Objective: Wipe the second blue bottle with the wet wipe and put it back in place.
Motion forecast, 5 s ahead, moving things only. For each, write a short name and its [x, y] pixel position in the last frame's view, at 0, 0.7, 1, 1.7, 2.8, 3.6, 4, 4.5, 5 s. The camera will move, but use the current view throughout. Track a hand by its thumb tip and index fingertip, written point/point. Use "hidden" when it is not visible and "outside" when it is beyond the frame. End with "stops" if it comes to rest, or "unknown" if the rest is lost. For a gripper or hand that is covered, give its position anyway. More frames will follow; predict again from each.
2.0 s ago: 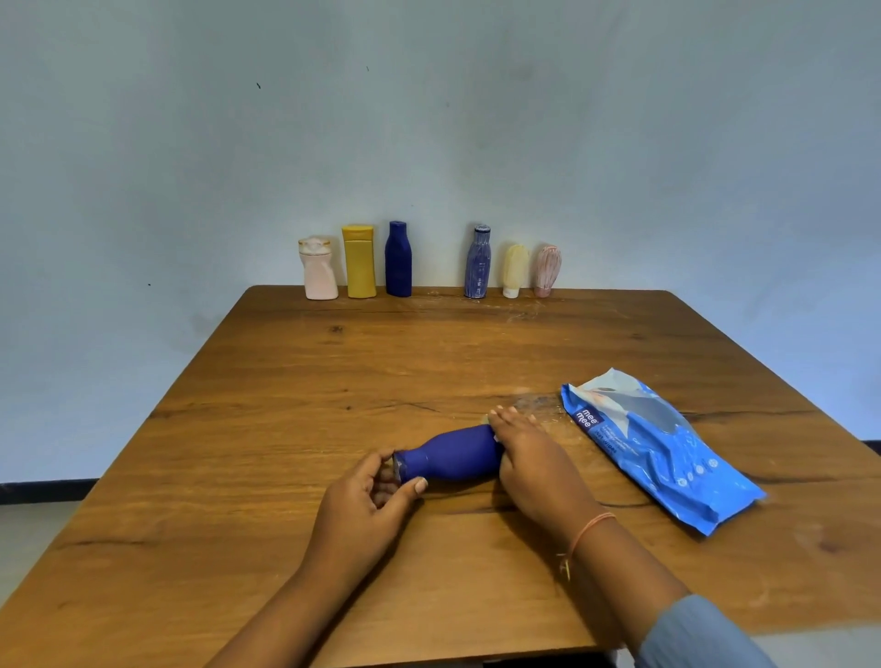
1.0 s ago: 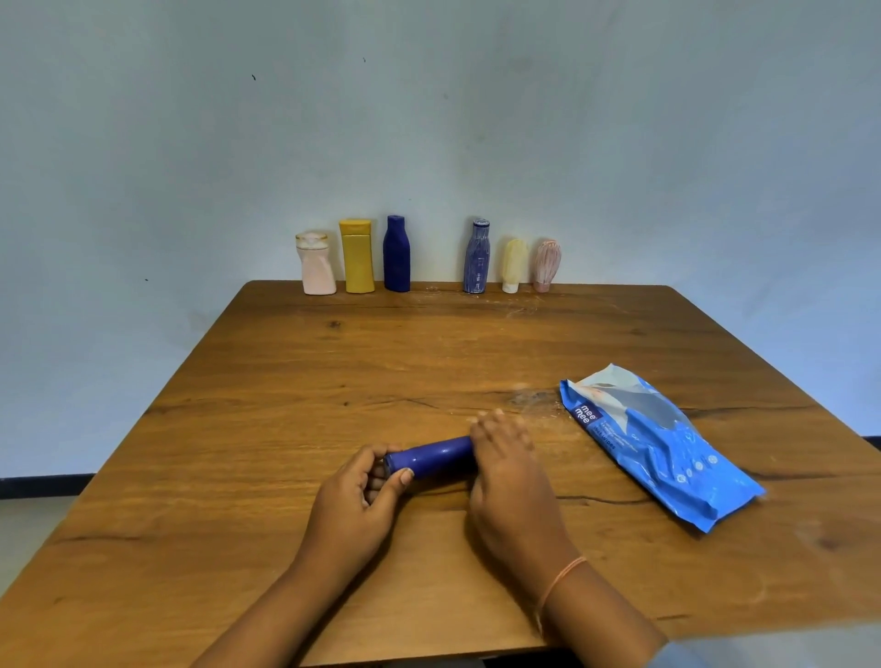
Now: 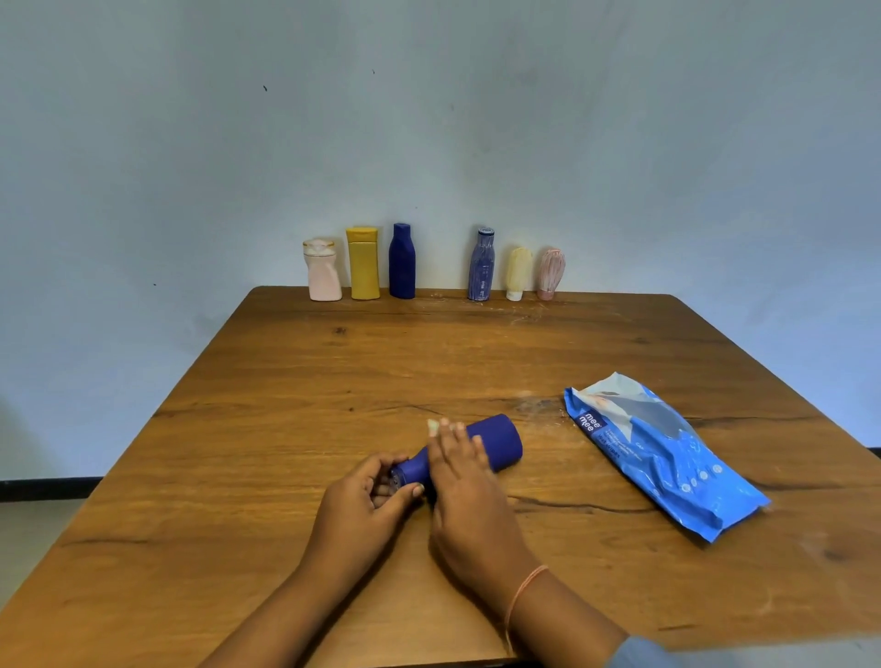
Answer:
dark blue bottle: [468, 446] [466, 453] [448, 459] [449, 462] [472, 452] [438, 464] [476, 447] [443, 464] [441, 458]
pale green wet wipe: [434, 427] [417, 439] [473, 417] [470, 429] hidden [431, 433] [421, 433] [485, 428] [451, 429]
left hand: [414, 491]/[415, 459] [408, 483]/[409, 452] [409, 479]/[410, 451] [407, 469]/[410, 459] [399, 464]/[406, 480] [410, 489]/[408, 453] [406, 468]/[403, 481] [393, 440]/[404, 492] [405, 439]/[412, 490]
right hand: [439, 486]/[430, 430] [434, 488]/[419, 423] [490, 442]/[467, 394] [490, 439]/[471, 403] [423, 492]/[405, 443] [456, 457]/[437, 410] [431, 498]/[418, 447] [487, 472]/[493, 406] [473, 458]/[454, 401]

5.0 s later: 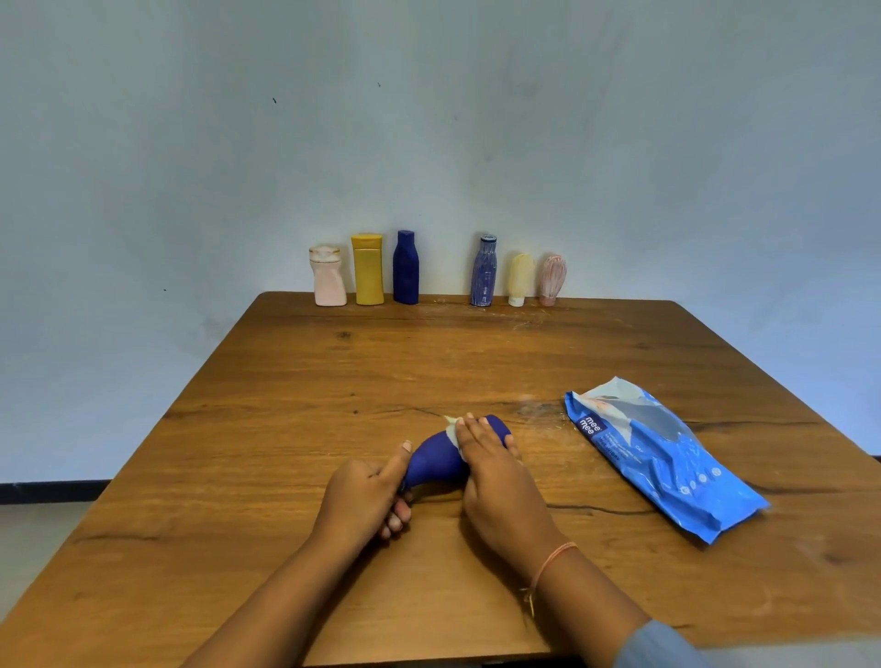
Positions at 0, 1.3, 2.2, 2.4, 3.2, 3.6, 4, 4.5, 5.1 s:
dark blue bottle: [443, 459] [433, 460] [440, 450] [440, 456] [455, 441] [448, 442] [436, 465] [436, 467] [396, 435]
pale green wet wipe: [453, 431] [431, 405] [500, 384] [456, 382] [463, 387] [458, 384] [427, 414] [429, 409] [501, 435]
left hand: [408, 440]/[415, 490] [449, 431]/[444, 384] [454, 429]/[446, 401] [453, 430]/[445, 398] [499, 439]/[486, 401] [471, 433]/[461, 395] [455, 430]/[447, 386] [450, 432]/[443, 389] [375, 409]/[370, 397]
right hand: [474, 459]/[456, 404] [437, 412]/[407, 353] [515, 367]/[489, 355] [465, 358]/[443, 362] [468, 386]/[448, 372] [468, 387]/[442, 359] [447, 431]/[420, 382] [438, 410]/[410, 348] [511, 422]/[486, 405]

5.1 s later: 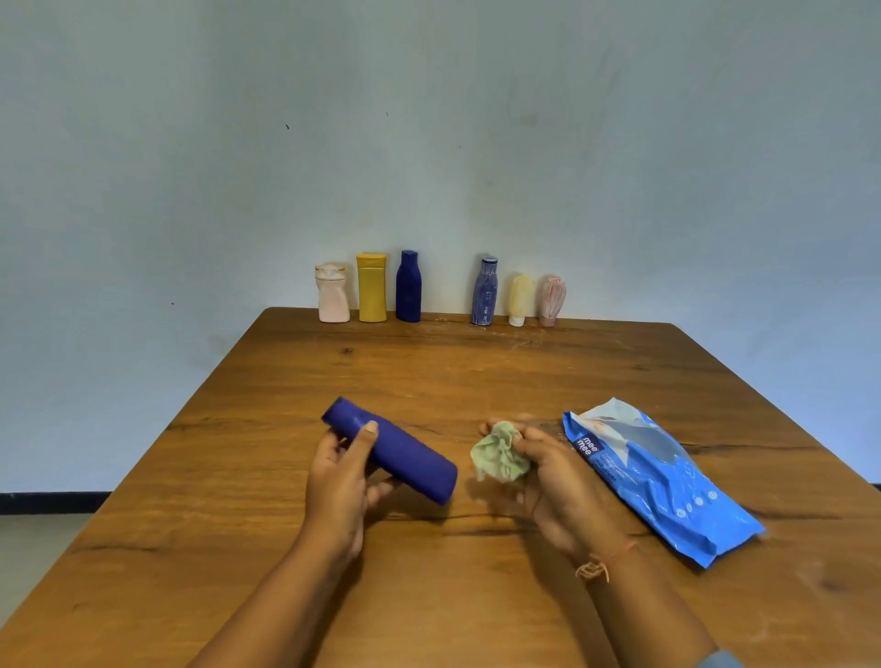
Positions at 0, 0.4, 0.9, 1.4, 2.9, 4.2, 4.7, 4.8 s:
dark blue bottle: [395, 452] [431, 439] [450, 468] [433, 440] [409, 442] [434, 402] [421, 432] [425, 438]
pale green wet wipe: [498, 453] [504, 450] [458, 427] [477, 411] [417, 393] [398, 395] [444, 400] [474, 414]
left hand: [375, 425]/[370, 413] [406, 449]/[365, 416] [478, 501]/[464, 436] [458, 454]/[448, 419] [429, 438]/[436, 414] [421, 425]/[426, 428] [448, 446]/[440, 407] [450, 454]/[439, 418]
right hand: [508, 441]/[483, 423] [496, 429]/[483, 400] [466, 416]/[451, 393] [482, 415]/[452, 383] [432, 446]/[402, 411] [416, 454]/[379, 419] [467, 418]/[438, 375] [488, 416]/[461, 382]

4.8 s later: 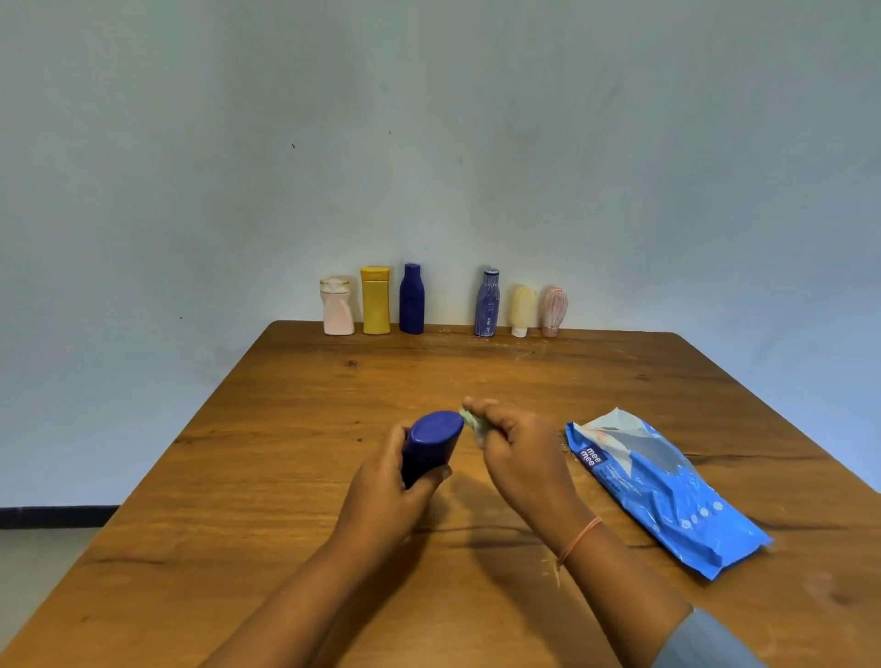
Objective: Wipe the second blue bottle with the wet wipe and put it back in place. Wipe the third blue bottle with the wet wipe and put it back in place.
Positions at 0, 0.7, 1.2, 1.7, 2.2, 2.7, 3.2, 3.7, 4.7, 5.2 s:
dark blue bottle: [428, 449] [440, 455] [440, 421] [440, 369] [434, 376] [444, 321] [457, 303] stops
pale green wet wipe: [476, 426] [481, 460] [497, 436] [458, 377] [488, 407] [504, 383] [505, 376] stops
left hand: [453, 466]/[442, 430] [417, 464]/[447, 417] [442, 441]/[397, 370] [454, 404]/[449, 375] [440, 386]/[427, 364] [451, 336]/[432, 308] [458, 315]/[448, 287] [454, 315]/[442, 277] [499, 310]/[489, 279] [500, 279]/[493, 274]
right hand: [490, 427]/[463, 393] [495, 469]/[459, 442] [507, 437]/[490, 413] [450, 411]/[436, 374] [494, 413]/[484, 384] [513, 389]/[508, 369] [513, 376]/[515, 359] stops

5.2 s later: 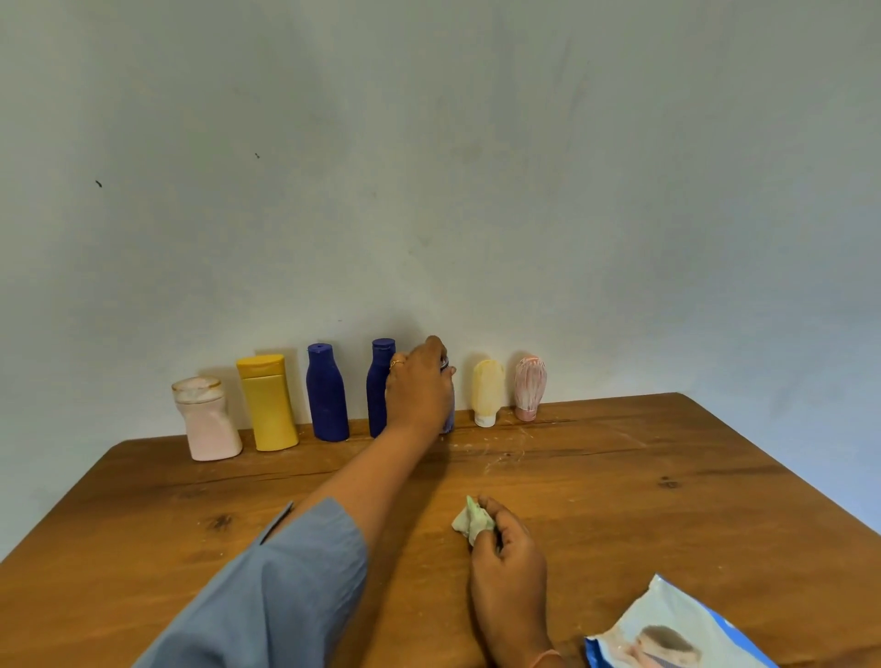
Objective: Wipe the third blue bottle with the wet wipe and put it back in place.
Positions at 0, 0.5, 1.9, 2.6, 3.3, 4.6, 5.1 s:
dark blue bottle: [449, 397] [370, 616] outside outside outside outside outside
pale green wet wipe: [472, 521] [502, 579] outside outside outside outside outside
left hand: [450, 359]/[439, 350] [311, 605]/[292, 566] outside outside outside outside outside
right hand: [486, 520]/[484, 485] [508, 584]/[495, 563] outside outside outside/[420, 657] outside outside

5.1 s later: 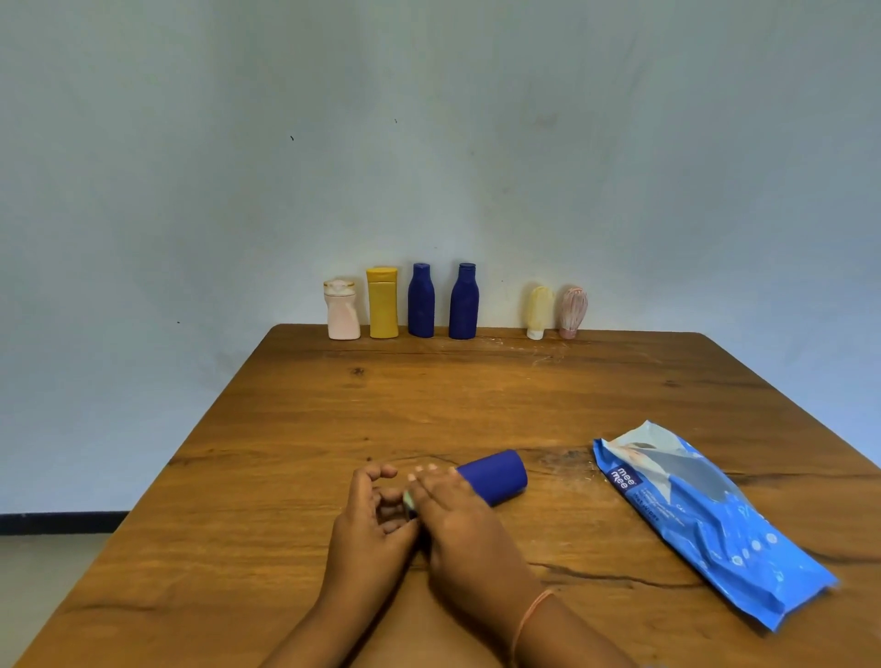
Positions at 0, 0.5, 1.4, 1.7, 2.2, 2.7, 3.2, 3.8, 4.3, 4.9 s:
dark blue bottle: [475, 481] [471, 481] [467, 487] [462, 482] [474, 472] [470, 479] [459, 482] [466, 480] [458, 500] [484, 481]
pale green wet wipe: [409, 499] [413, 496] [502, 454] [499, 451] [428, 481] [404, 489] [491, 455] [509, 448] [455, 479] [431, 492]
left hand: [421, 522]/[402, 478] [411, 525]/[422, 491] [428, 506]/[428, 494] [426, 513]/[423, 471] [419, 519]/[423, 484] [418, 509]/[426, 492] [428, 515]/[430, 475] [424, 499]/[424, 497] [420, 486]/[424, 515] [435, 521]/[434, 501]
right hand: [430, 529]/[407, 484] [428, 531]/[412, 494] [517, 467]/[498, 420] [511, 456]/[502, 413] [456, 519]/[432, 475] [423, 544]/[401, 506] [506, 474]/[492, 416] [525, 459]/[513, 411] [480, 496]/[457, 443] [458, 532]/[430, 484]

